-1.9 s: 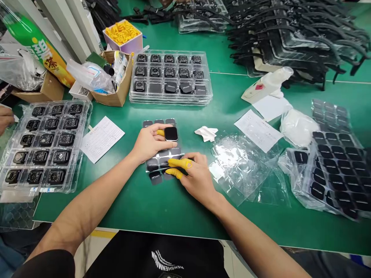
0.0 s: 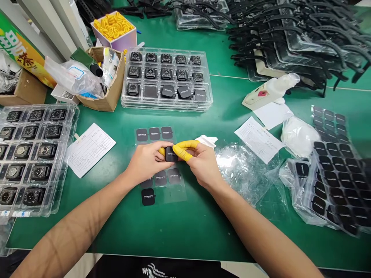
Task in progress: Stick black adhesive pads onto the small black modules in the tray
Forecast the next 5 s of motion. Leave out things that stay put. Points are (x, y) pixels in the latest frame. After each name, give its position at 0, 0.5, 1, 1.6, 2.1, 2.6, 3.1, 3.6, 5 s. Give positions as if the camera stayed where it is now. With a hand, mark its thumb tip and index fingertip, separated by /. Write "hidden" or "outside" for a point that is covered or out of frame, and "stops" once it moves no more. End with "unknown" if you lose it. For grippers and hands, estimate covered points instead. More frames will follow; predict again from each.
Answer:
white wiping cloth: (208, 141) (208, 141) (208, 141) (208, 141) (208, 141) (208, 141) (171, 164) (167, 167) (202, 139)
small black module: (171, 154) (168, 151) (159, 124) (150, 92) stops
small black module: (133, 89) (133, 89) (133, 89) (132, 85) (201, 193) (176, 174) (166, 158) (165, 158) (162, 149)
black adhesive pad with logo: (172, 154) (168, 151) (159, 123) (150, 92) stops
right hand: (173, 148)/(175, 148) (178, 148)/(179, 129) (164, 61)/(163, 65) (201, 164)/(199, 159) (214, 205)/(217, 210) (234, 184)/(240, 174) (177, 156)/(174, 154) (170, 157)/(168, 156) (172, 173)/(174, 164)

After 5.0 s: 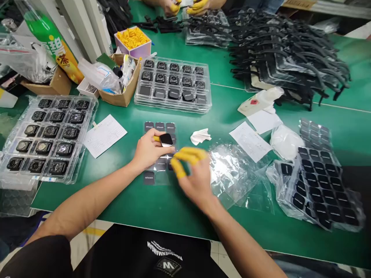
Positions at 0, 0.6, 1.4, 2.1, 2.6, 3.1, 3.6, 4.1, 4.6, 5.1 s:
small black module: (166, 140) (166, 141) (167, 142) (169, 146) (172, 148) (172, 149) (171, 149) (170, 143) (145, 89) (145, 90)
black adhesive pad with logo: (150, 178) (150, 178) (163, 162) (176, 146) (172, 148) (172, 148) (171, 148) (170, 142) (145, 88) (145, 90)
left hand: (175, 152)/(164, 139) (173, 153)/(166, 138) (173, 154)/(167, 138) (176, 159)/(174, 141) (176, 159)/(176, 142) (176, 159)/(176, 143) (176, 159)/(175, 142) (177, 153)/(170, 137) (152, 86)/(142, 74) (151, 76)/(149, 75)
right hand: (173, 159)/(175, 151) (165, 177)/(154, 183) unknown

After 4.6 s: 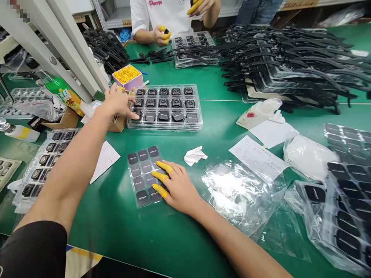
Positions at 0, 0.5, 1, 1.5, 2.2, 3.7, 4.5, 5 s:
white wiping cloth: (195, 156) (195, 156) (195, 156) (188, 157) (190, 162) (202, 161) stops
small black module: (139, 103) (138, 102) (160, 187) (156, 168) (156, 168) (160, 168) (158, 167) (141, 103)
black adhesive pad with logo: (166, 189) (166, 189) (166, 189) (166, 189) (166, 189) (161, 168) (159, 167) (141, 102)
left hand: (142, 112)/(134, 102) (141, 104)/(141, 102) (168, 193)/(169, 184) (161, 182)/(158, 162) (159, 181)/(156, 164) (162, 178)/(163, 162) (162, 178)/(161, 162) (146, 112)/(141, 100)
right hand: (156, 185)/(153, 174) (156, 183)/(153, 173) (180, 191)/(175, 193) (185, 156)/(186, 155) (179, 168)/(180, 162) (157, 165)/(166, 163) (162, 175)/(161, 159) (150, 185)/(149, 170)

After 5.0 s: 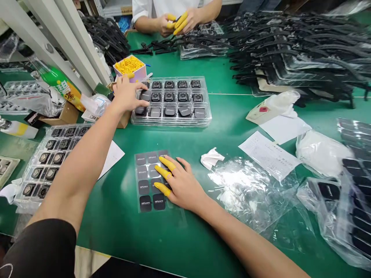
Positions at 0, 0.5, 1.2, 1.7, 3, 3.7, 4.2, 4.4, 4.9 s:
white wiping cloth: (212, 159) (212, 159) (212, 159) (212, 159) (163, 173) (195, 155) (203, 156) stops
small black module: (156, 97) (156, 96) (172, 205) (164, 196) (154, 172) (159, 169) (154, 165) (153, 165) (156, 169)
black adhesive pad with logo: (159, 202) (159, 202) (159, 202) (159, 202) (159, 202) (159, 202) (156, 192) (155, 191) (162, 220)
left hand: (150, 107)/(145, 94) (158, 99)/(156, 96) (182, 217)/(180, 210) (178, 206)/(175, 189) (166, 184)/(166, 165) (168, 181)/(163, 162) (165, 176)/(160, 159) (164, 175)/(159, 158) (166, 180)/(162, 160)
right hand: (157, 184)/(155, 169) (156, 183)/(154, 171) (179, 209)/(177, 210) (179, 203)/(174, 199) (162, 169)/(163, 167) (186, 160)/(189, 156) (161, 188)/(160, 183) (161, 188)/(161, 185) (169, 205)/(167, 208)

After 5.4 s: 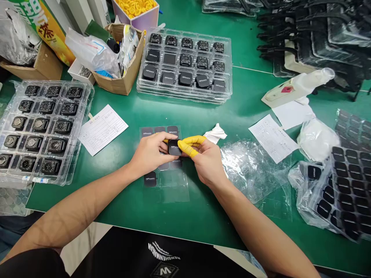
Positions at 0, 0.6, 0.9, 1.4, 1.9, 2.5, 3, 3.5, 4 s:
small black module: (174, 148) (174, 147) (174, 147) (173, 137) (175, 33) (169, 54) stops
small black module: (186, 60) (186, 60) (186, 60) (186, 60) (186, 60) (204, 133) (174, 148) (170, 148) (166, 148)
black adhesive pad with logo: (174, 148) (174, 147) (174, 147) (173, 137) (175, 31) (169, 54) stops
left hand: (178, 159)/(177, 140) (177, 159)/(177, 140) (175, 157)/(176, 140) (184, 151)/(175, 132) (182, 54)/(174, 36) (217, 134)/(201, 134) (187, 153)/(175, 140) (180, 166)/(181, 144) (176, 163)/(178, 145)
right hand: (179, 144)/(183, 144) (179, 143)/(183, 143) (178, 144)/(182, 141) (180, 154)/(185, 133) (168, 162)/(164, 148) (224, 154)/(237, 138) (233, 147)/(234, 147) (171, 152)/(168, 149) (172, 151)/(169, 150)

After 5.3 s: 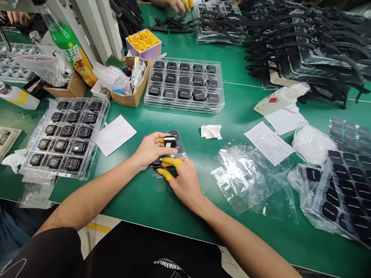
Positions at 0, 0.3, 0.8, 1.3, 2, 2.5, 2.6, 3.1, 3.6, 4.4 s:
white wiping cloth: (211, 132) (211, 132) (211, 132) (211, 132) (211, 132) (211, 132) (211, 132) (211, 132) (211, 132) (194, 140)
small black module: (170, 142) (168, 137) (177, 150) (178, 150) (177, 148) (187, 100) (193, 71) (189, 73) (187, 74) (187, 74)
small black module: (198, 81) (198, 81) (198, 81) (198, 81) (198, 81) (198, 81) (198, 81) (203, 74) (191, 161) (174, 146)
black adhesive pad with logo: hidden (157, 167) (181, 151) (179, 150) (177, 149) (186, 99) (193, 70) (190, 72) (187, 74) (187, 74)
left hand: (180, 152)/(173, 137) (176, 146)/(171, 134) (182, 162)/(181, 144) (180, 161)/(182, 144) (181, 160)/(179, 144) (193, 112)/(188, 94) (190, 85)/(188, 67) (202, 76)/(200, 74) (204, 174)/(196, 170) (182, 157)/(176, 140)
right hand: (163, 167)/(163, 161) (172, 165)/(161, 169) (183, 147)/(186, 145) (180, 149)/(184, 146) (186, 152)/(186, 138) (174, 162)/(171, 147) (174, 160)/(170, 148) (175, 159)/(170, 150) (206, 164)/(197, 164) (192, 136)/(190, 135)

